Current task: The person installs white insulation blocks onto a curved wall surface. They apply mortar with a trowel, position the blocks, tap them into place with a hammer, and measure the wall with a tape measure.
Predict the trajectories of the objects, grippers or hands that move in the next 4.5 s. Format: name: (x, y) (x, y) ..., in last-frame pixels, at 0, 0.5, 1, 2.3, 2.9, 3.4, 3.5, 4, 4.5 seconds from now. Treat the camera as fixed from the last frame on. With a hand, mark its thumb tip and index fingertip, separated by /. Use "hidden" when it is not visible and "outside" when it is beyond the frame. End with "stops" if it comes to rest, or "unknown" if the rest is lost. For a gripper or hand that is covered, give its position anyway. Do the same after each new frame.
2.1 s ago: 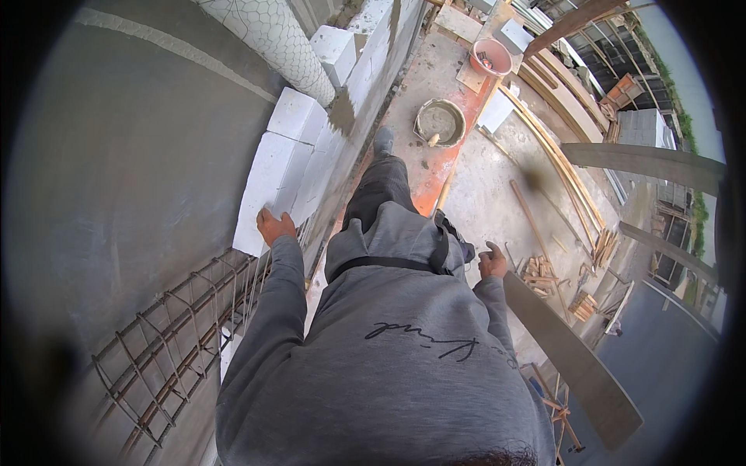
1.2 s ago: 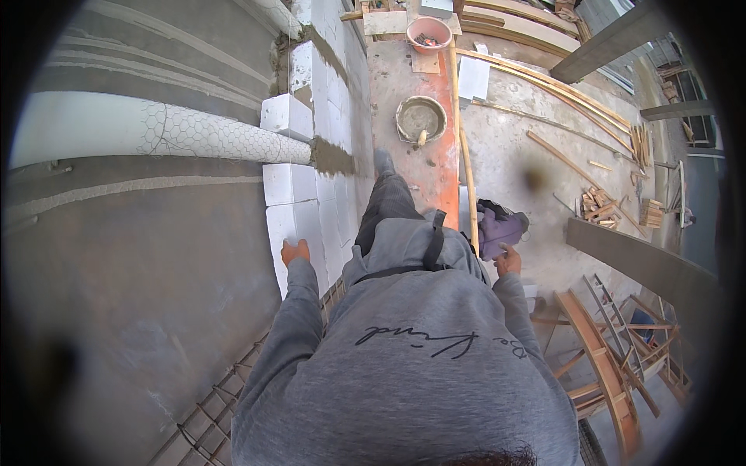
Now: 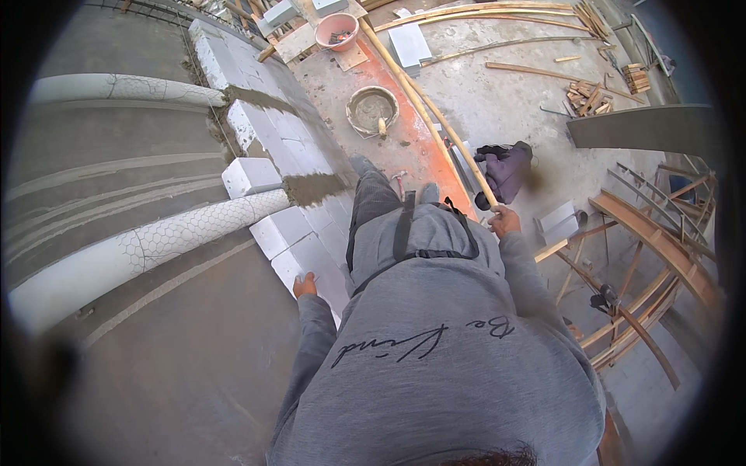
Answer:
left hand: (312, 272)/(299, 276) (309, 273)/(302, 272) (311, 271)/(303, 273) (294, 223)/(292, 219) (310, 198)/(311, 200) (386, 231)/(390, 237) (393, 226)/(397, 230) (378, 225)/(384, 228) (364, 220)/(370, 224)
right hand: (491, 222)/(491, 211) (490, 239)/(489, 231) (493, 229)/(492, 220) (415, 135)/(416, 130) (370, 113)/(373, 112) (245, 123)/(241, 111) (245, 128)/(239, 115) (240, 128)/(231, 120) (254, 143)/(245, 132)

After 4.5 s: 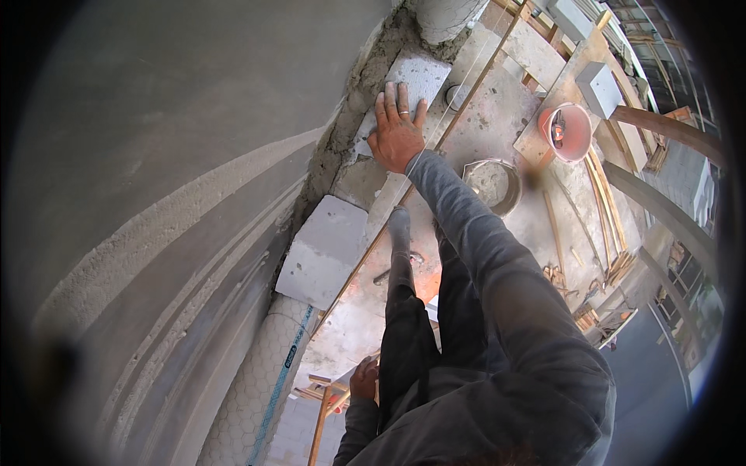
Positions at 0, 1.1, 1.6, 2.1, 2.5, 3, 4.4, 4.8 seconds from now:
wooden-handled mortar trowel: (463, 197) (463, 197) (463, 197) hidden hidden hidden (480, 218) (456, 184)
left hand: (373, 367)/(370, 357) (374, 366)/(372, 356) (371, 367)/(366, 355) (364, 366)/(359, 355) (366, 366)/(361, 355) (367, 360)/(363, 350) (362, 334)/(354, 318) (370, 336)/(362, 322)
right hand: (373, 132)/(383, 95) (369, 141)/(374, 104) (350, 184)/(349, 149) (412, 124)/(424, 96) (389, 101)/(394, 69) (425, 102)/(434, 70) (484, 241)/(490, 230) (490, 239)/(487, 207)

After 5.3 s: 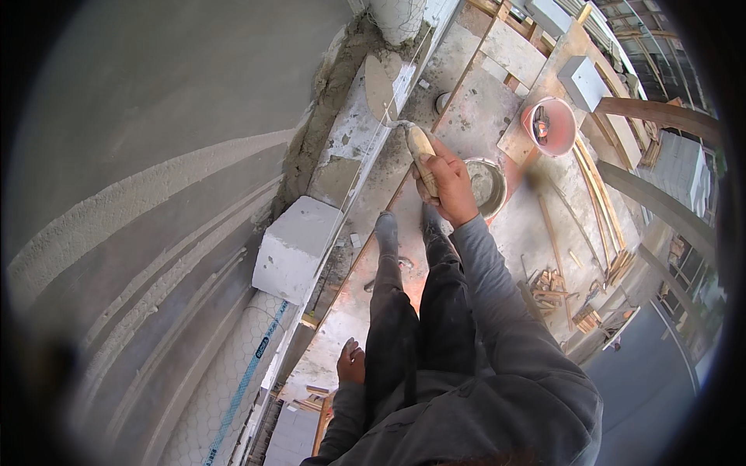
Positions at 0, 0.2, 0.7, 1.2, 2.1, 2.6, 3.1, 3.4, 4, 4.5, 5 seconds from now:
wooden-handled mortar trowel: (396, 120) (408, 103) (419, 120) (431, 108) (490, 207) (481, 218) (416, 121) (375, 172) (386, 186) (408, 116) (402, 188)
left hand: (359, 350)/(351, 338) (365, 346)/(357, 334) (364, 346)/(355, 333) (375, 346)/(364, 334) (328, 351)/(322, 342) (337, 351)/(331, 340) (345, 353)/(339, 342) (353, 357)/(347, 346) (354, 356)/(348, 346) (352, 355)/(346, 345) (351, 349)/(345, 338)
right hand: (426, 156)/(413, 137) (430, 137)/(428, 116) (451, 171)/(438, 133) (454, 147)/(447, 120) (485, 225)/(492, 223) (487, 248)/(489, 235) (432, 165)/(432, 140) (404, 198)/(401, 176) (422, 210)/(416, 187) (431, 151)/(428, 123) (423, 225)/(425, 211)

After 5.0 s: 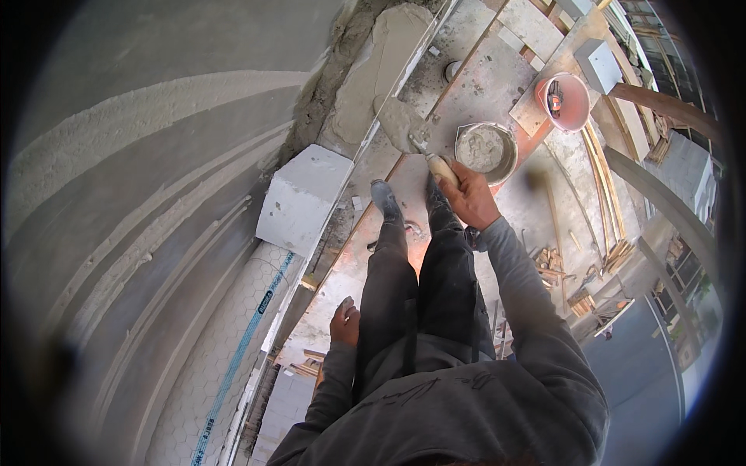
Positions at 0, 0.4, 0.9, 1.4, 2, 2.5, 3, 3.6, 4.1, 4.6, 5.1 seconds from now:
wooden-handled mortar trowel: (417, 142) (354, 178) (495, 183) (483, 176) (364, 181) (364, 186) (354, 192) (368, 212) (357, 186) (392, 176) (371, 216)
left hand: (355, 311)/(349, 298) (335, 283)/(314, 248) (312, 262)/(296, 226) (298, 268)/(286, 233) (324, 255)/(306, 223) (331, 255)/(308, 223) (333, 255)/(310, 222) (331, 255)/(309, 218) (332, 256)/(309, 219) (335, 253)/(310, 219) (338, 254)/(311, 221)
right hand: (439, 179)/(441, 166) (378, 223)/(381, 199) (488, 215)/(496, 204) (483, 201)/(484, 192) (399, 240)/(390, 209) (406, 250)/(396, 215) (398, 244)/(378, 213) (390, 263)/(385, 233) (403, 193)/(393, 211) (427, 222)/(421, 191) (406, 272)/(398, 239)

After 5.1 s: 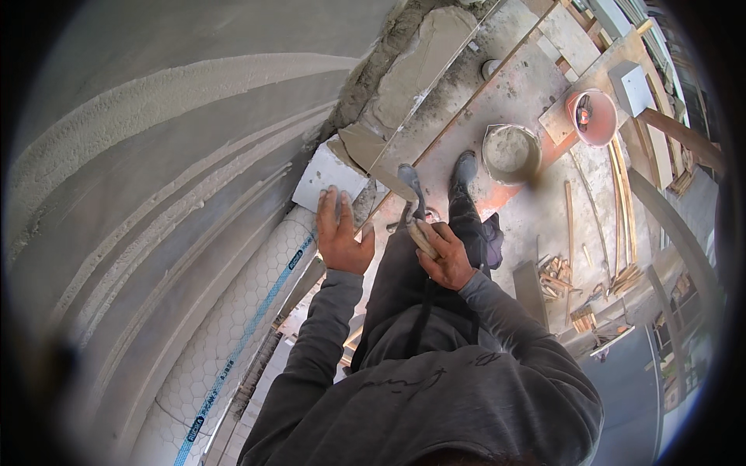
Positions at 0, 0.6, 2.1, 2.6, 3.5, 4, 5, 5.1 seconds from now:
wooden-handled mortar trowel: (399, 196) (478, 194) (411, 149) (516, 180) (501, 164) stops
large white block: hidden hidden hidden hidden (560, 223) (560, 223) (544, 265) (551, 287)
left hand: (365, 226)/(346, 193) (357, 232)/(339, 197) (362, 226)/(341, 193) (351, 228)/(338, 192) (384, 247)/(399, 212) (415, 235)/(422, 196) (459, 244)/(470, 215) (461, 248)/(463, 228)
right hand: (423, 251)/(421, 219) (470, 234)/(485, 212) (429, 198)/(431, 172) (511, 194)/(512, 191) (514, 251)/(537, 257) (518, 236)/(542, 249) (515, 281)/(549, 280) (513, 304)/(552, 293)

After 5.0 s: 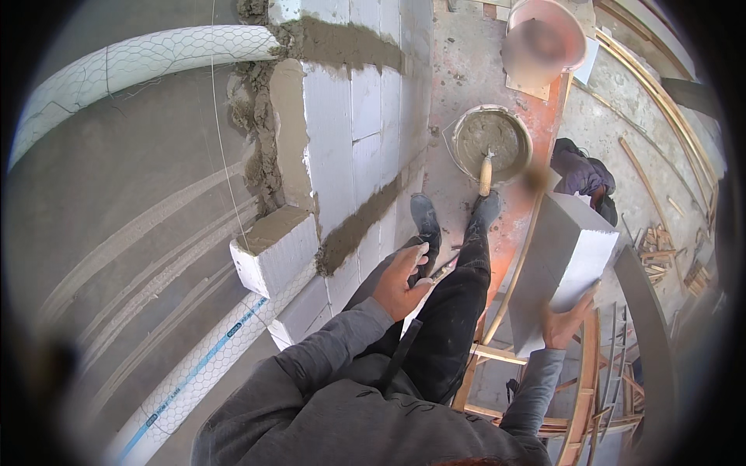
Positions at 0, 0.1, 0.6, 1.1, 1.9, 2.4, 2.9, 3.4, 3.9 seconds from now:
large white block: (562, 270) (547, 312) (325, 403) (475, 349) (158, 289) (135, 212) (159, 189) (164, 180) (190, 175)
left hand: (424, 284)/(425, 245) (422, 288)/(424, 263) (357, 293)/(390, 267) (368, 271)/(414, 236) (190, 361)/(88, 299) (138, 285)/(78, 244) (155, 244)/(97, 201) (171, 230)/(114, 188) (199, 215)/(144, 179)
right hand: (547, 302)/(597, 283) (528, 342)/(591, 308) (366, 465)/outside (551, 316)/(521, 234) (242, 242)/(262, 220) (189, 185)/(237, 147) (210, 164)/(265, 137) (212, 157)/(257, 147) (231, 147)/(278, 133)

